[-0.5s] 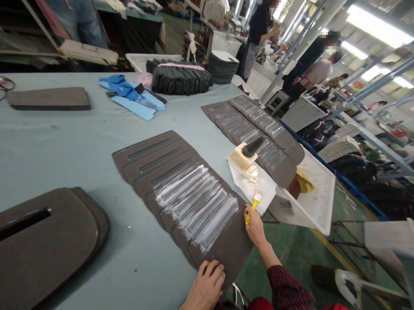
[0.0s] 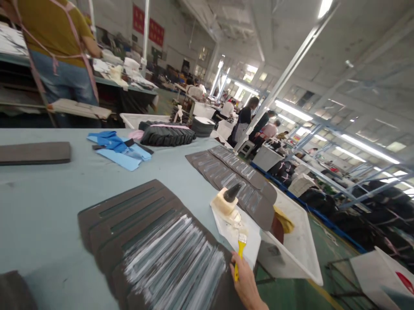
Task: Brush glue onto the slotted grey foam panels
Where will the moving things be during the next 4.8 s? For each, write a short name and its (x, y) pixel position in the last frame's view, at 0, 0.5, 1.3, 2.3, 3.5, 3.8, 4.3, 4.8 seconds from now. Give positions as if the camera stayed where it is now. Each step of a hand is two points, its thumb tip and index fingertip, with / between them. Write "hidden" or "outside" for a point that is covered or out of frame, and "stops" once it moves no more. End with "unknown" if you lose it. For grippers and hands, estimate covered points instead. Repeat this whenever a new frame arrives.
yellow-handled glue brush: (241, 251) (207, 222) (133, 230) (127, 236) (170, 208) (140, 229) (158, 222) (150, 231)
right hand: (234, 264)/(230, 258) (202, 233)/(199, 222) (132, 229)/(132, 231) (131, 230)/(129, 234) (174, 203)/(173, 205) (149, 222)/(147, 224) (156, 222)/(159, 225) (152, 230)/(151, 231)

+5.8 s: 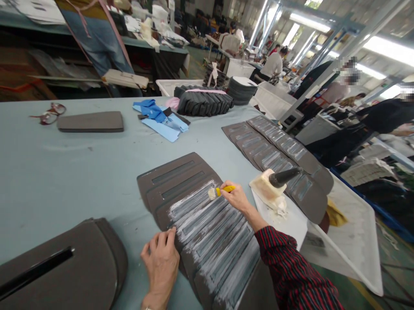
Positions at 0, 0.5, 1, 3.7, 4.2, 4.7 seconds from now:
yellow-handled glue brush: (222, 190) (213, 198) (212, 184) (315, 221) (308, 223) (252, 202)
left hand: (169, 242)/(174, 228) (168, 242)/(174, 229) (164, 227)/(168, 219) unknown
right hand: (225, 188)/(223, 188) (218, 196)/(216, 196) (213, 183)/(213, 183) (319, 220)/(316, 221) (308, 219)/(303, 221) unknown

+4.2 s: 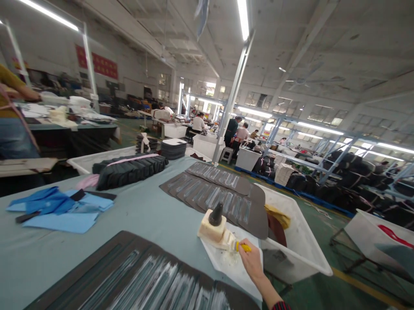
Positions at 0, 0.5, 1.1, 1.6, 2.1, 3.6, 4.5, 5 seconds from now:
yellow-handled glue brush: (241, 247) (185, 261) (74, 290) (92, 283) outside (69, 275) outside (113, 236)

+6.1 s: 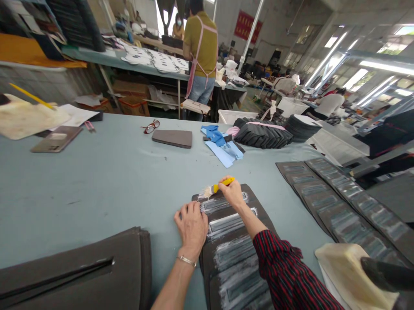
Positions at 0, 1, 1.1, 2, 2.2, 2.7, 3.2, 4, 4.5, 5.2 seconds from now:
yellow-handled glue brush: (218, 187) (227, 189) (234, 188) (214, 192) (256, 185) (220, 214) (250, 201) (264, 203) (241, 221) (276, 219)
left hand: (202, 212)/(202, 205) (204, 212)/(202, 205) (204, 212)/(202, 205) (198, 214)/(200, 207) (198, 213)/(200, 207) (202, 237)/(204, 229) stops
right hand: (220, 185)/(218, 184) (235, 186)/(232, 186) (239, 187)/(237, 186) (222, 188)/(221, 189) (254, 185)/(253, 185) (224, 212)/(224, 213) (252, 199)/(251, 199) (271, 200)/(269, 200) (245, 222)/(243, 222) (274, 217)/(272, 217)

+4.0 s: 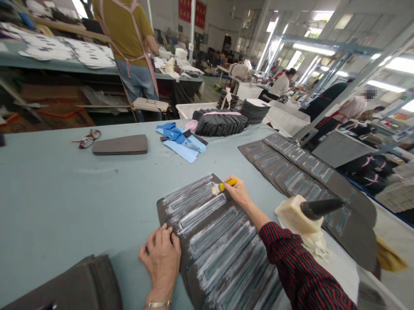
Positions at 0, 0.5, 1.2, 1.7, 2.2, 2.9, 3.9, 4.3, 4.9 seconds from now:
yellow-handled glue brush: (224, 186) (202, 209) (234, 196) (203, 215) (215, 216) (208, 228) (230, 209) (198, 231) (236, 201)
left hand: (172, 235)/(171, 229) (172, 236)/(172, 229) (171, 236)/(172, 229) (180, 253)/(180, 247) (180, 253)/(180, 248) (181, 253)/(180, 248) (180, 253)/(180, 248) (178, 255)/(174, 243) (180, 254)/(180, 251)
right hand: (229, 182)/(228, 182) (206, 208)/(204, 209) (232, 195)/(231, 196) (204, 215)/(203, 215) (216, 215)/(215, 216) (213, 225)/(210, 225) (234, 206)/(232, 206) (203, 229)/(202, 231) (235, 201)/(234, 202)

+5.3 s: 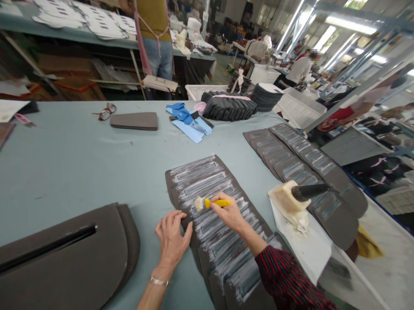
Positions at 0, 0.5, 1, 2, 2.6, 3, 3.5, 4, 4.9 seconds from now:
yellow-handled glue brush: (212, 203) (244, 186) (243, 195) (263, 208) (275, 209) (306, 255) (324, 302) (320, 301) (307, 268)
left hand: (188, 221)/(186, 215) (191, 228)/(188, 220) (196, 241)/(195, 233) (206, 252)/(201, 240) (212, 267)/(211, 256) (230, 308)/(230, 293) outside outside outside
right hand: (214, 203)/(212, 204) (244, 188)/(243, 189) (242, 197)/(241, 197) (262, 211)/(260, 211) (272, 212)/(270, 212) (308, 260)/(302, 252) (309, 306)/(303, 293) (305, 307)/(301, 295) (305, 269)/(301, 266)

